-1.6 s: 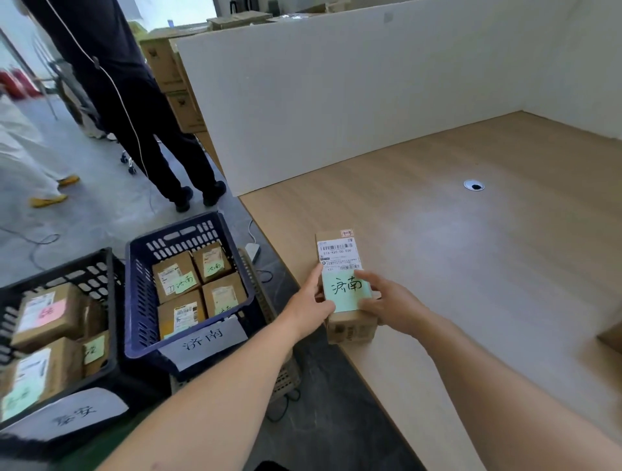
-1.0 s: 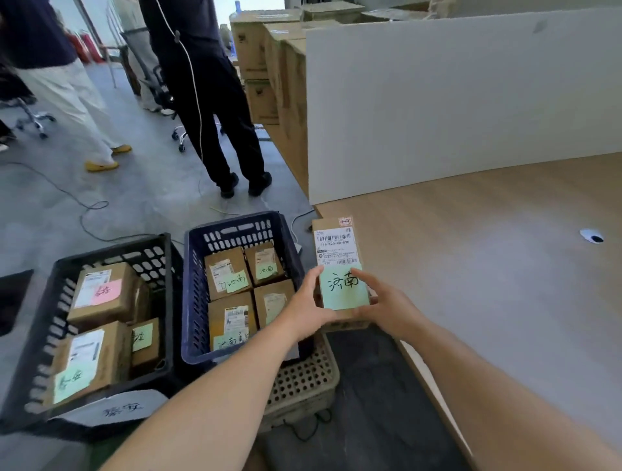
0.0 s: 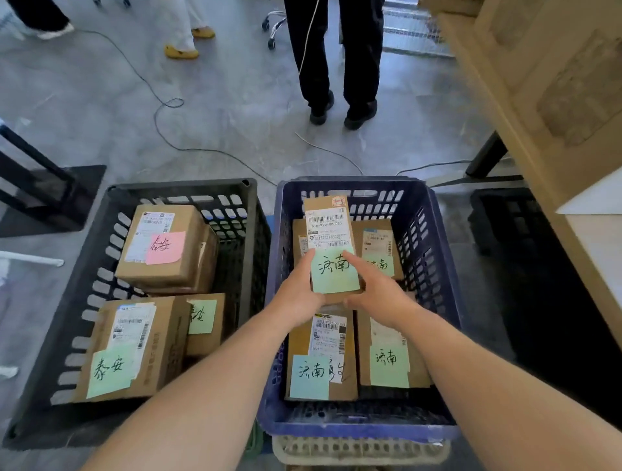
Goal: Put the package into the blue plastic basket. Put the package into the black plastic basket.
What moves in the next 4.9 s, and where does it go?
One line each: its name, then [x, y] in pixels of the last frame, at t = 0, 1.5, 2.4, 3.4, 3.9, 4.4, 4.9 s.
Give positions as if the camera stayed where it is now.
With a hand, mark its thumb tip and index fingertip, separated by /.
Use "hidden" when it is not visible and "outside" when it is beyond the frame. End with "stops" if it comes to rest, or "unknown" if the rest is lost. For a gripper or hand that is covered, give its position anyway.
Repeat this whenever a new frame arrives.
long cardboard box with green 济南 note: [329, 247] [302, 235] [302, 235] hidden hidden hidden hidden
left hand: [331, 297]/[313, 247] [398, 356]/[341, 282] unknown
right hand: [348, 299]/[344, 249] [422, 354]/[421, 312] unknown

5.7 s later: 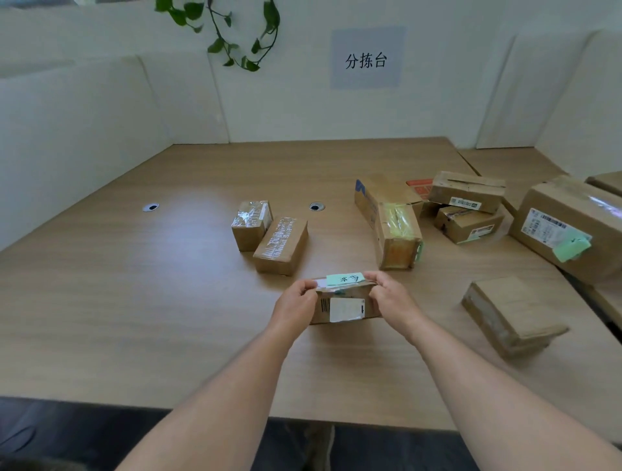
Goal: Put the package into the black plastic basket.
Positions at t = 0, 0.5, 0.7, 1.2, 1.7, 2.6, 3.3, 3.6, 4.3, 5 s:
wide cardboard box with green 泰安 note and green-printed tape: [345, 299] [325, 322] [324, 323] [309, 324] [300, 326] [270, 329] [115, 367] outside outside outside
left hand: [311, 291]/[321, 283] [315, 351]/[301, 324] [313, 361]/[306, 324] [278, 334]/[252, 321] [259, 324]/[224, 325] [255, 367]/[237, 325] [91, 435]/[62, 383] outside outside outside
right hand: [371, 291]/[360, 272] [355, 349]/[350, 313] [354, 343]/[358, 305] [338, 305]/[352, 283] [326, 311]/[336, 286] [298, 343]/[287, 318] [141, 395]/[133, 354] outside outside outside

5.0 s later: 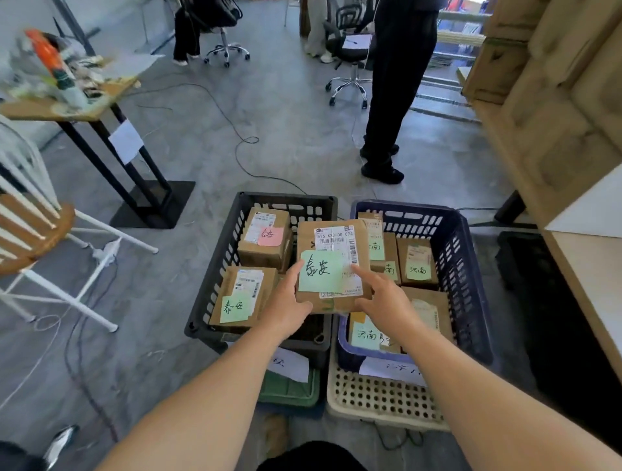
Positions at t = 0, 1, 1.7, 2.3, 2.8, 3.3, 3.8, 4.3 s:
wide cardboard box with green 泰安 note and green-printed tape: [333, 264] [305, 234] [308, 249] [306, 257] stops
left hand: [308, 303]/[301, 256] [289, 253]/[288, 231] [296, 263]/[295, 251] [291, 254]/[290, 235] [334, 276]/[326, 239] outside/[562, 386] unknown
right hand: [357, 297]/[352, 260] [310, 249]/[316, 228] [310, 264]/[316, 254] [312, 259]/[313, 248] [354, 277]/[368, 259] outside unknown

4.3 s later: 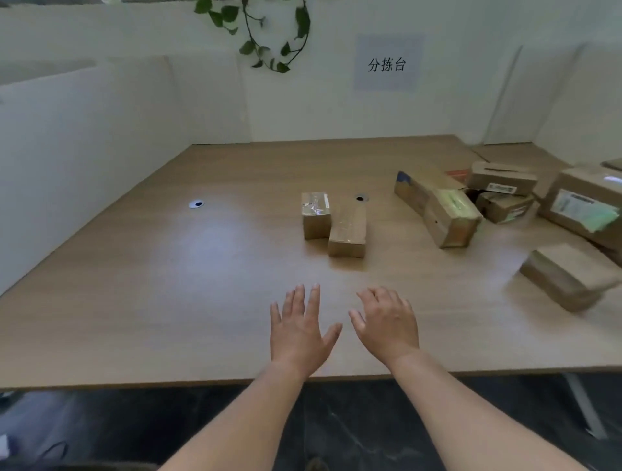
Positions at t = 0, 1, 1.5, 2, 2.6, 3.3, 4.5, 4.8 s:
oblong taped cardboard box with green 泰安 note: [348, 229] [352, 222] [348, 239] [272, 269] [73, 388] outside outside outside
left hand: [338, 317]/[314, 278] [340, 230]/[335, 229] [342, 252]/[335, 242] [268, 282]/[252, 268] outside/[20, 381] outside outside outside
right hand: [351, 315]/[360, 301] [364, 231]/[373, 223] [361, 252]/[357, 236] [290, 276]/[283, 258] [66, 328]/[96, 340] outside outside outside

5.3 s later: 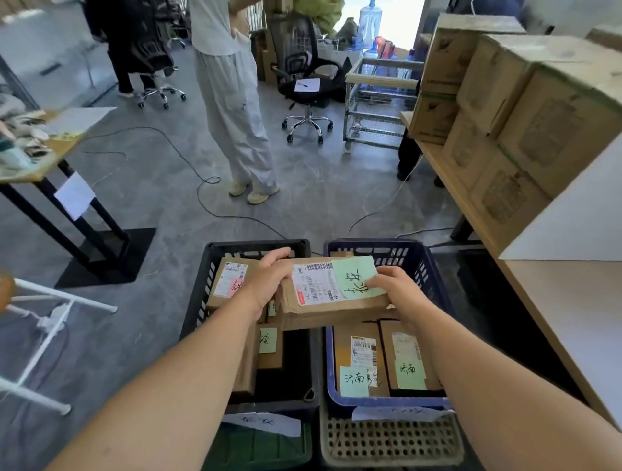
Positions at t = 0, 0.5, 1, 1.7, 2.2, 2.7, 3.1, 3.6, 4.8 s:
oblong taped cardboard box with green 泰安 note: [333, 289] [337, 238] [330, 248] [283, 281] [281, 285] [279, 291] [279, 296] stops
left hand: [293, 270]/[294, 251] [336, 264]/[307, 233] [319, 287]/[312, 250] [271, 304]/[267, 278] [271, 303]/[274, 286] [270, 305]/[274, 296] [280, 303]/[275, 290] [365, 328]/[340, 294] outside
right hand: [362, 283]/[370, 271] [354, 270]/[363, 250] [355, 279]/[350, 247] [299, 299]/[294, 280] [288, 301]/[289, 285] [286, 310]/[288, 291] [301, 298]/[301, 283] [382, 323]/[387, 300] outside

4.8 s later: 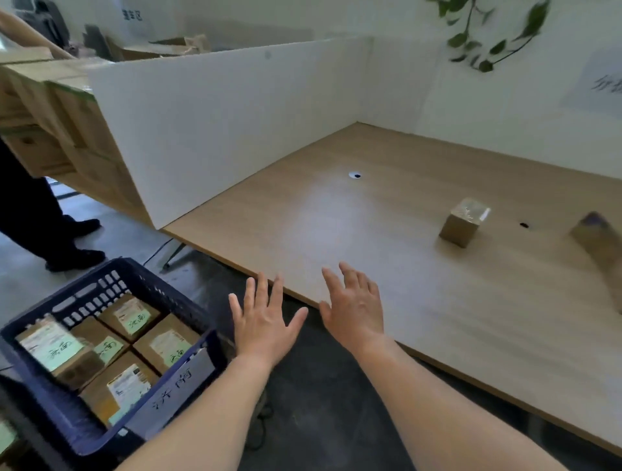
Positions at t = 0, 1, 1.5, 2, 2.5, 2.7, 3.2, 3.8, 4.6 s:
small cardboard box with shiny tape and green note: [465, 222] [465, 222] [465, 222] [471, 223] [465, 221] [462, 226] [437, 239] [383, 244] [202, 281]
left hand: [304, 302]/[276, 268] [513, 292]/[486, 256] [483, 223]/[461, 199] [471, 207]/[456, 196] [462, 219]/[450, 191] [460, 226]/[451, 189] [443, 234]/[429, 218] [388, 254]/[371, 211] [187, 299]/[178, 291]
right hand: [322, 296]/[325, 260] [520, 325]/[531, 298] [499, 234]/[513, 224] [479, 217]/[488, 218] [473, 226]/[497, 197] [473, 230]/[492, 197] [450, 226]/[459, 224] [407, 246]/[395, 213] [208, 284]/[214, 283]

